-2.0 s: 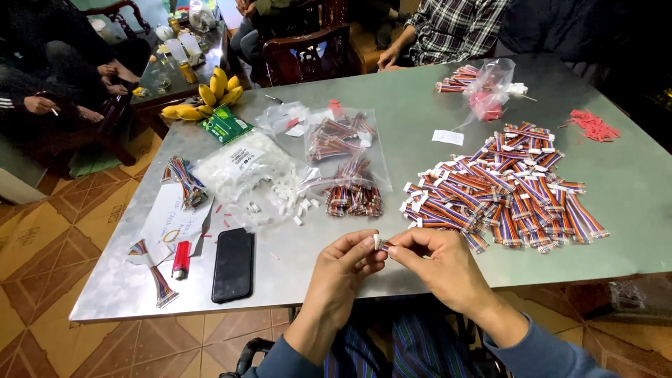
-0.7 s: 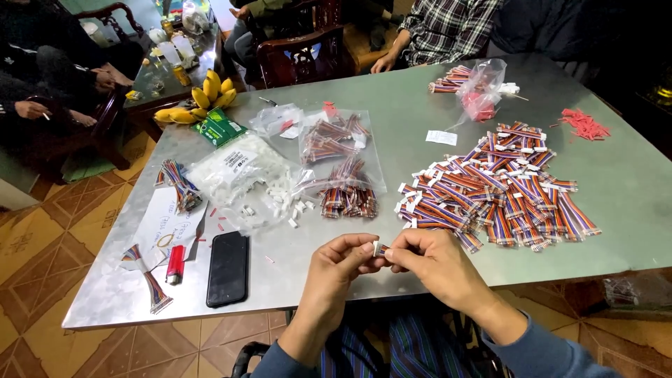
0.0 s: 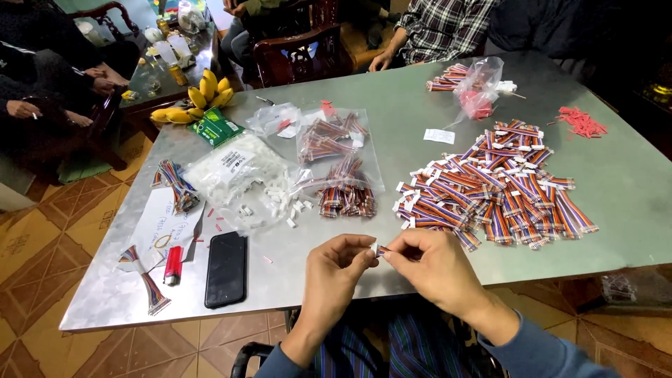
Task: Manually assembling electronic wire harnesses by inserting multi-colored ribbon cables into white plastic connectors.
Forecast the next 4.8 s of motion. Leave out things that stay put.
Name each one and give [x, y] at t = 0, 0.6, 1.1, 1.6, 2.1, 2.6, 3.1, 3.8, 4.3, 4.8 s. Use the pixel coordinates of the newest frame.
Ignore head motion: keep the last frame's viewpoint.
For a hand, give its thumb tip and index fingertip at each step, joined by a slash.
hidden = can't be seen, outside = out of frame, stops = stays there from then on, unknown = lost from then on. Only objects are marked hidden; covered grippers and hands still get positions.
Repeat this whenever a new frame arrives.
left hand: [374, 250]/[376, 243] [373, 250]/[374, 243] [373, 251]/[375, 245] [372, 253]/[375, 248] [369, 251]/[373, 245] [368, 245]/[374, 255] [369, 246]/[374, 256] [368, 243]/[372, 257] [365, 240]/[368, 256] [366, 238]/[371, 246]
right hand: [386, 253]/[386, 263] [381, 251]/[382, 262] [380, 257]/[382, 267] [380, 261]/[380, 268] [377, 258]/[379, 266] [375, 258]/[375, 265] [374, 254]/[376, 265] [374, 258]/[375, 266] [373, 255]/[380, 269] [382, 250]/[387, 265]

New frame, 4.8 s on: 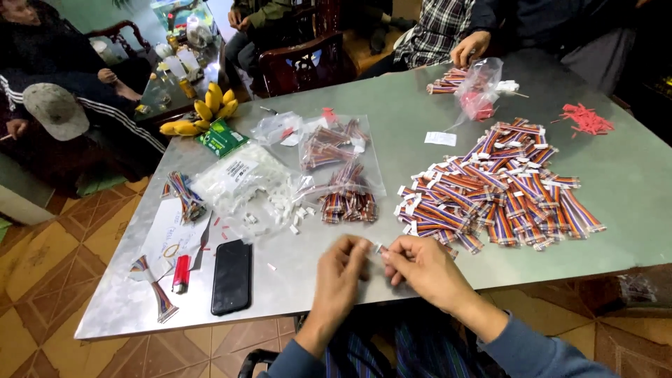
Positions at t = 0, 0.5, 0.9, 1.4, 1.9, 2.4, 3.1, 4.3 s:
multi-colored ribbon cable: [393, 253] [402, 255] [403, 252] [422, 226] hidden hidden hidden hidden
white plastic connector: [379, 248] [383, 247] [387, 244] [406, 223] hidden hidden hidden hidden
multi-colored ribbon cable: hidden hidden hidden hidden hidden [373, 254] [379, 258] [381, 301]
left hand: [365, 243]/[370, 251] [340, 213]/[328, 211] [320, 221]/[322, 226] [313, 232]/[312, 236] [311, 227]/[308, 228] [367, 273]/[355, 273] [379, 279]/[363, 270] [377, 269]/[372, 274]
right hand: [382, 255]/[387, 269] [390, 256]/[391, 268] [398, 254]/[397, 266] [415, 225]/[407, 226] [355, 251]/[347, 227] [363, 270]/[368, 279] [370, 268]/[383, 279] [367, 280]/[389, 292]

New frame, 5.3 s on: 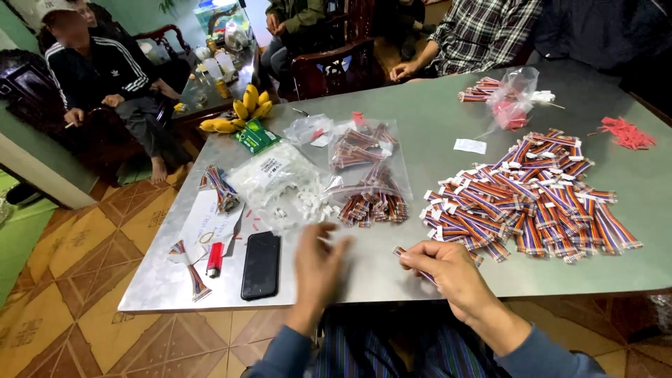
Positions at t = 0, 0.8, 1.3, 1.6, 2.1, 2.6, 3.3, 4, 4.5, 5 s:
multi-colored ribbon cable: [418, 267] [422, 253] [418, 254] stops
white plastic connector: hidden hidden hidden [340, 233] [386, 244] [398, 245] [402, 249] stops
left hand: [349, 239]/[337, 229] [327, 240]/[324, 230] [346, 238]/[334, 224] [340, 237]/[341, 230] [380, 243]/[385, 239] [393, 242]/[400, 237] [399, 246]/[406, 241] [402, 256]/[407, 247] stops
right hand: [403, 257]/[404, 265] [411, 252]/[411, 258] [412, 255]/[410, 260] [409, 258]/[407, 263] [410, 252]/[412, 262] [410, 251]/[405, 259] [413, 252]/[417, 269] [413, 261]/[415, 271] [408, 258]/[408, 263] [407, 256]/[406, 266]

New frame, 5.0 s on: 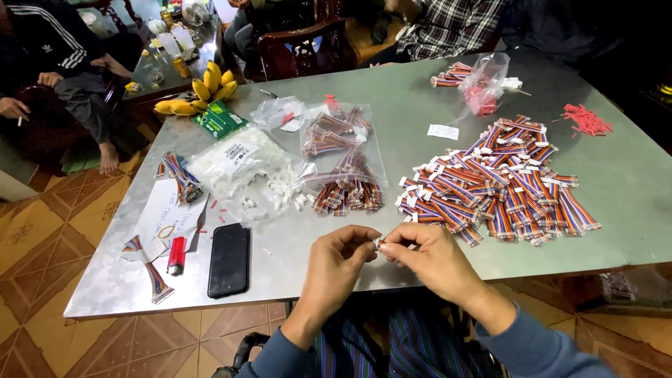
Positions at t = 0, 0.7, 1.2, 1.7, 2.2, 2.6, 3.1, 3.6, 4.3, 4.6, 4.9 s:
multi-colored ribbon cable: [391, 246] [390, 247] [388, 247] [390, 248] [388, 249] [388, 249] [415, 226] [419, 220] [455, 193] [417, 236] [394, 259]
white plastic connector: [378, 243] [378, 244] [376, 244] [375, 242] [385, 233] [393, 227] [401, 219] [404, 213] [436, 188] [396, 228] [377, 252]
multi-colored ribbon cable: hidden hidden hidden hidden hidden hidden hidden hidden [360, 232] [364, 237] [379, 241]
left hand: [374, 243]/[382, 240] [375, 243]/[380, 239] [372, 237]/[376, 246] [371, 236]/[373, 253] [374, 239]/[375, 251] [374, 237]/[373, 254] [393, 199]/[377, 187] [357, 192]/[361, 189] [358, 248]/[355, 241] [360, 250]/[372, 246] [373, 246]/[376, 258]
right hand: [382, 246]/[382, 257] [379, 251]/[382, 254] [378, 249]/[379, 255] [377, 245]/[379, 256] [376, 251]/[377, 258] [376, 250]/[382, 263] [407, 229]/[401, 233] [411, 225]/[409, 220] [443, 191]/[437, 197] [409, 229]/[406, 234] [386, 251]/[386, 260]

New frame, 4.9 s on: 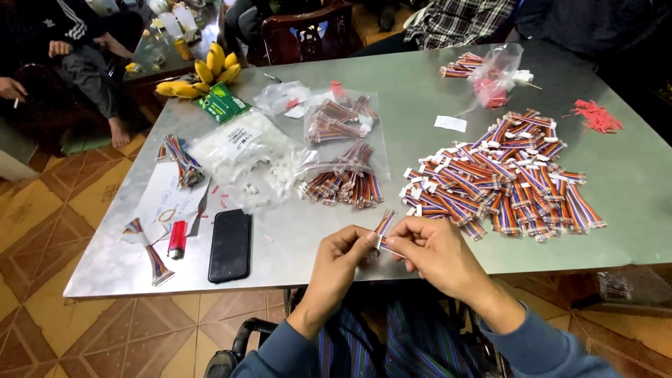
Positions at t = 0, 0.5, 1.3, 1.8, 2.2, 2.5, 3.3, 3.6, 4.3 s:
multi-colored ribbon cable: [396, 249] [394, 246] [449, 185] hidden hidden hidden hidden hidden hidden
white plastic connector: [379, 242] [376, 239] [427, 179] hidden hidden hidden hidden hidden hidden
multi-colored ribbon cable: [382, 230] [382, 232] [376, 222] [392, 234] [388, 233] [388, 235] [394, 244] [386, 261] [385, 271]
left hand: [375, 234]/[378, 247] [373, 232]/[376, 247] [372, 240]/[367, 239] [383, 248]/[385, 246] [386, 248]/[382, 256] [389, 251]/[385, 260] [397, 265]/[390, 273] [382, 239]/[380, 240] [383, 243]/[371, 250]
right hand: [388, 240]/[388, 249] [385, 246]/[388, 255] [432, 187]/[442, 172] [385, 228]/[387, 228] [379, 240]/[392, 250] [381, 236]/[390, 245] [387, 231]/[399, 243] [380, 245]/[387, 259] [375, 256]/[384, 263]

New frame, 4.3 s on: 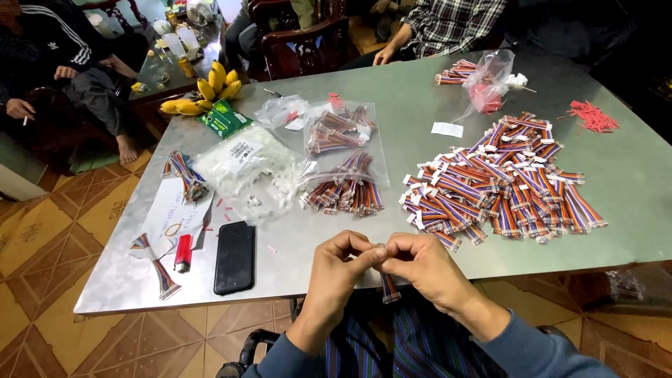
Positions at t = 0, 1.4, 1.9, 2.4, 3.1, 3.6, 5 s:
multi-colored ribbon cable: [387, 277] [387, 271] [390, 277] [375, 250] [394, 245] [397, 241] [391, 245]
left hand: [385, 250]/[373, 257] [380, 241]/[380, 248] [387, 248]/[383, 254] [369, 239]/[369, 250] [304, 202]/[298, 207] [342, 236]/[347, 236] [376, 239]/[379, 233]
right hand: [378, 263]/[387, 270] [378, 252]/[388, 264] [378, 253]/[393, 269] [374, 251]/[377, 260] [386, 243]/[389, 253] [392, 238]/[398, 249] [389, 244]/[388, 255]

